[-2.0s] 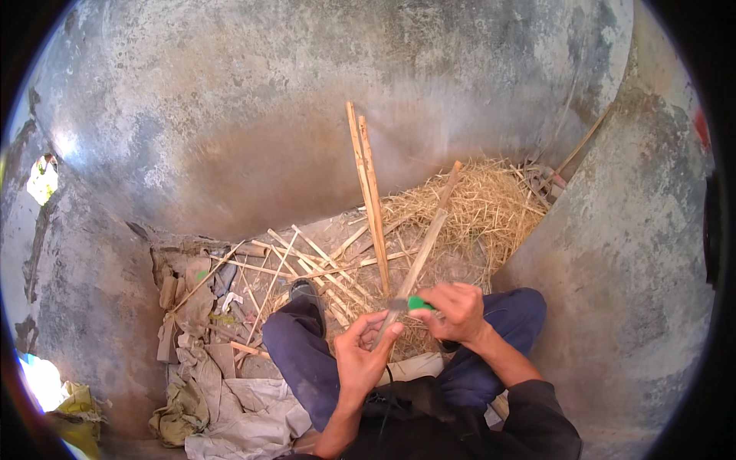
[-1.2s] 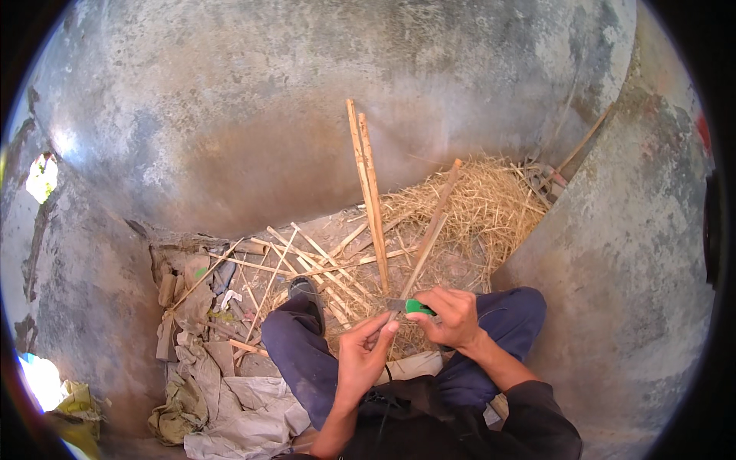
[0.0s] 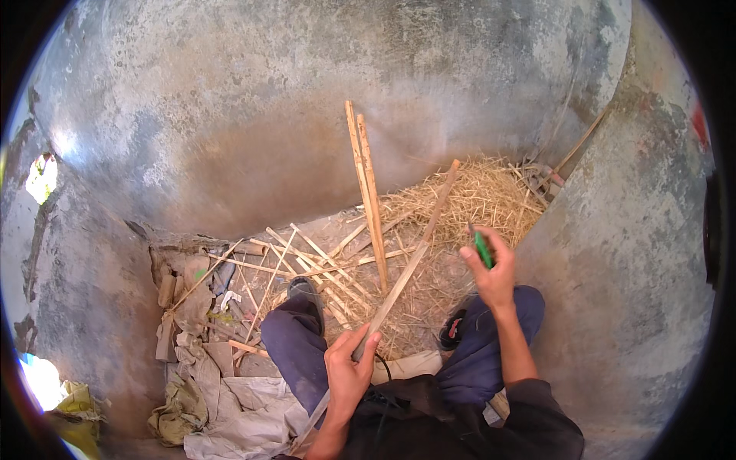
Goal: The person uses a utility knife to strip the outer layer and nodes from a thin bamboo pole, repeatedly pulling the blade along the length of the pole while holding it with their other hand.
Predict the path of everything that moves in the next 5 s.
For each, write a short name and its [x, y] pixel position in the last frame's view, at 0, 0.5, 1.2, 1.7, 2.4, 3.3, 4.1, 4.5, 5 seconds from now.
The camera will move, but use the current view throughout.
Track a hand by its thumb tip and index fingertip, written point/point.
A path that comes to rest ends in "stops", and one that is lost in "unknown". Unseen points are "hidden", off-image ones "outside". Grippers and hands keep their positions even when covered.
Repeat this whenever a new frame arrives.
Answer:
green utility knife: [481, 247] [485, 253] [525, 237] [448, 282] [477, 245] [411, 312] [441, 259] [421, 283] [458, 224]
thin bamboo strip with a node: [370, 331] [371, 339] [354, 317] [408, 295] [421, 276] [412, 266] [408, 268] [404, 274] [403, 278]
left hand: [377, 335]/[369, 322] [372, 350]/[348, 312] [314, 354]/[299, 340] [386, 329]/[380, 319] [386, 334]/[381, 332] [392, 320]/[389, 322] [378, 332]/[384, 329] [384, 329]/[377, 325] [374, 345]/[367, 343]
right hand: [462, 250]/[469, 233] [458, 250]/[452, 249] [528, 217]/[509, 214] [422, 281]/[420, 255] [474, 240]/[454, 230] [400, 322]/[405, 301] [426, 268]/[431, 250] [410, 292]/[416, 274] [450, 225]/[453, 217]

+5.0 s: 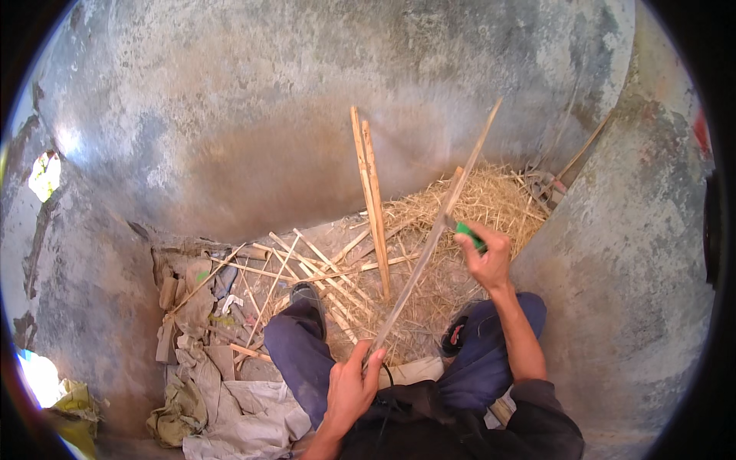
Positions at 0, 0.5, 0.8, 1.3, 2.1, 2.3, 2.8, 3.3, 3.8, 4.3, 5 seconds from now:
green utility knife: [466, 232] [456, 247] [461, 257] [443, 284] [484, 222] [500, 207] [432, 291] [411, 318] [463, 250] [472, 238] [468, 247]
thin bamboo strip with a node: [411, 285] [418, 287] [422, 284] [420, 286] [416, 288] [411, 291] [422, 274] [416, 283] [409, 295] [407, 285] [398, 275]
left hand: [381, 351]/[374, 349] [376, 360]/[372, 358] [382, 341]/[362, 319] [400, 323]/[395, 314] [383, 351]/[384, 343] [368, 355]/[379, 355] [374, 340]/[397, 354] [390, 330]/[391, 329] [382, 346]/[386, 347] [357, 349]/[374, 357] [359, 325]/[368, 343]
right hand: [458, 233]/[461, 226] [435, 253]/[426, 245] [433, 258]/[429, 259] [432, 292]/[435, 280] [476, 221]/[478, 216] [495, 206]/[492, 206] [420, 300]/[425, 286] [404, 326]/[413, 312] [453, 253]/[457, 243] [460, 235]/[455, 236] [444, 257]/[438, 229]

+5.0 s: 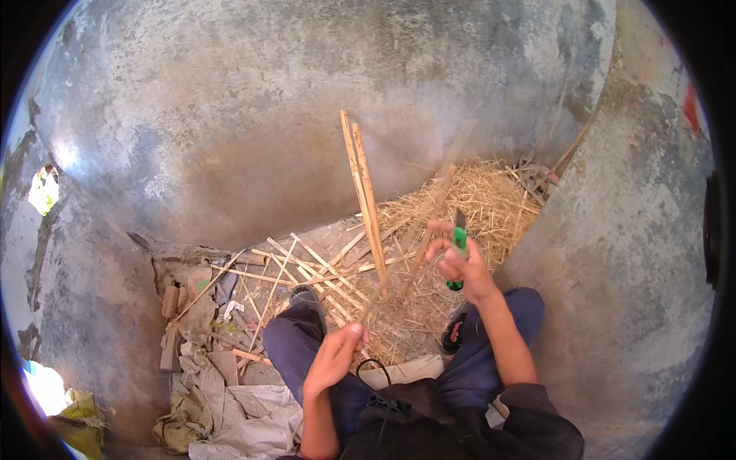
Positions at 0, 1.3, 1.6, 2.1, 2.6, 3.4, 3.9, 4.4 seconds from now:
green utility knife: [459, 244] [436, 281] [431, 273] [443, 254] [457, 253] [412, 298] [399, 308] [416, 285]
thin bamboo strip with a node: [391, 274] [393, 270] [393, 266] [378, 260] [358, 254] [388, 265] [395, 271] [394, 281]
left hand: [354, 325]/[365, 342] [374, 318]/[363, 331] [373, 319]/[364, 331] [359, 318]/[351, 330] [350, 317]/[340, 330] [371, 319]/[369, 332] [384, 318]/[372, 323] [378, 324]/[369, 333]
right hand: [435, 255]/[429, 227] [428, 294]/[441, 270] [429, 282]/[439, 264] [440, 263]/[436, 245] [443, 270]/[427, 259] [402, 310]/[408, 292] [394, 318]/[398, 299] [406, 295]/[412, 279]

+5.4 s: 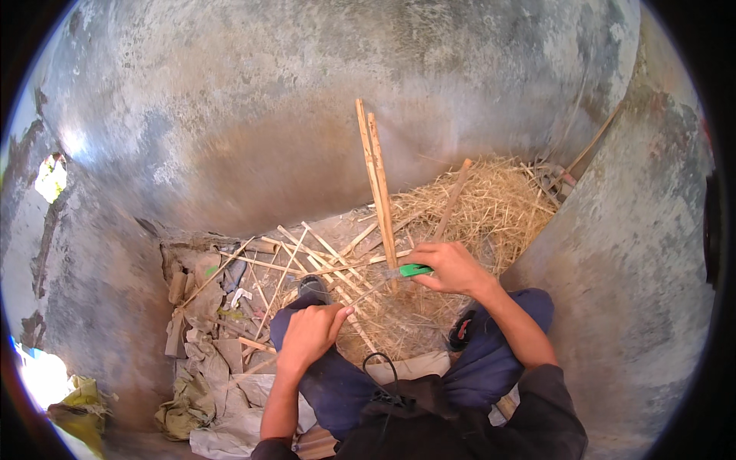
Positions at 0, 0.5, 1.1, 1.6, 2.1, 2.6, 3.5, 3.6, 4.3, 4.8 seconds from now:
green utility knife: [412, 270] [437, 243] [449, 237] [450, 247] [448, 270] [422, 293] [459, 223] [460, 217] [472, 217] [448, 196]
thin bamboo strip with a node: [374, 290] [375, 189] [437, 207] [443, 229] [438, 233] [428, 231] [418, 249] [419, 250] [392, 243] [401, 250]
left hand: [350, 310]/[339, 317] [329, 270]/[309, 257] [401, 288]/[407, 289] [395, 306]/[384, 289] [389, 308]/[380, 314] [396, 311]/[385, 318] [388, 329]/[375, 341] [387, 332]/[375, 343] [365, 333]/[362, 342] [367, 334]/[360, 342]
right hand: [415, 276]/[405, 264] [415, 247]/[411, 250] [422, 245]/[416, 237] [418, 262]/[415, 248] [430, 280]/[426, 268] [412, 305]/[416, 286] [448, 228]/[452, 216] [452, 218]/[456, 207] [458, 225]/[445, 225] [432, 193]/[433, 191]

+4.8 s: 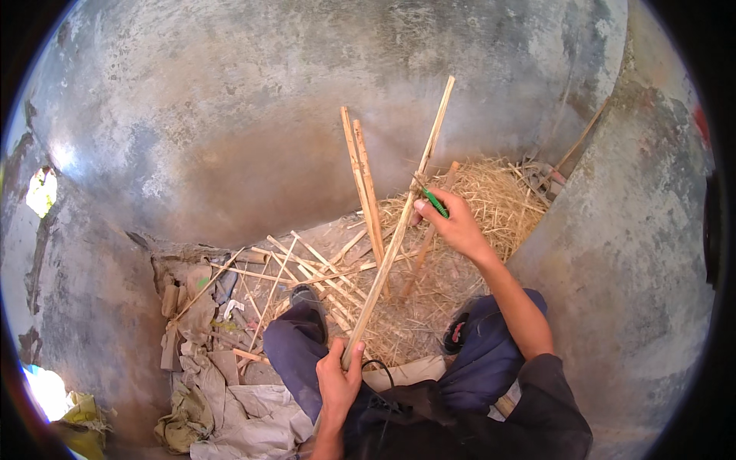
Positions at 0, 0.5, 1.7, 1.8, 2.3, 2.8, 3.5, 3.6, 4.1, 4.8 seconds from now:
green utility knife: [435, 201] [452, 199] [391, 306] [403, 292] [428, 236] [447, 200] [484, 194] [489, 192] [461, 206] [464, 203]
thin bamboo strip with a node: [390, 258] [391, 254] [394, 241] [397, 247] [395, 265] [401, 267] [378, 258] [386, 258] [401, 268] [406, 270]
left hand: [360, 344]/[353, 351] [360, 348]/[362, 366] [377, 319]/[372, 331] [379, 323]/[372, 334] [371, 347]/[366, 359] [370, 356]/[368, 370] [353, 345]/[344, 357] [359, 346]/[347, 357] [369, 349]/[354, 359] [370, 351]/[357, 362]
right hand: [418, 200]/[419, 197] [430, 206]/[429, 204] [389, 314]/[395, 298] [399, 296]/[407, 282] [422, 241]/[427, 229] [437, 205]/[443, 196] [464, 194]/[464, 183] [465, 188]/[465, 173] [437, 211]/[434, 209] [444, 209]/[439, 213]

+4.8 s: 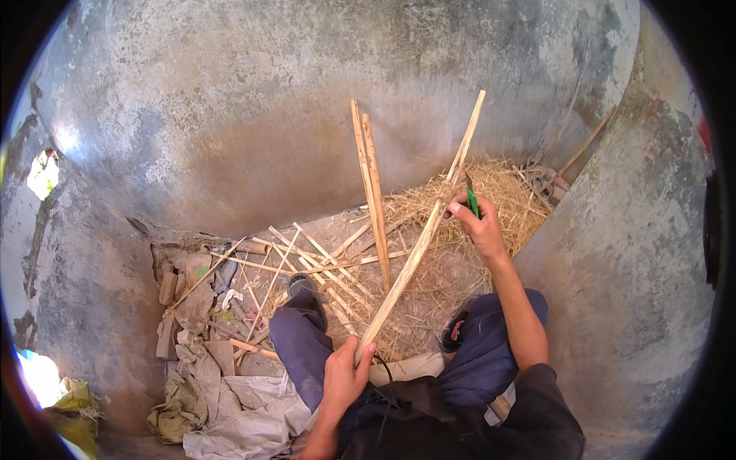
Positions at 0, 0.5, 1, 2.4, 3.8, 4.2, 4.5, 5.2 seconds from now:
green utility knife: [471, 200] [475, 201] [489, 194] [420, 273] [437, 259] [405, 308] [404, 308] [452, 220]
thin bamboo strip with a node: [412, 264] [396, 257] [376, 252] [411, 240] [410, 270] [409, 255] [408, 253] [401, 277]
left hand: [372, 344]/[359, 354] [364, 343]/[354, 352] [352, 342]/[347, 351] [383, 327]/[376, 334] [377, 351]/[370, 361] [381, 336]/[376, 346] [383, 332]/[378, 341] [365, 349]/[359, 358]
right hand: [452, 205]/[447, 209] [455, 200]/[449, 203] [467, 191]/[459, 182] [415, 275]/[425, 260] [427, 264]/[434, 255] [399, 316]/[409, 300] [399, 317]/[410, 301] [441, 226]/[448, 224]

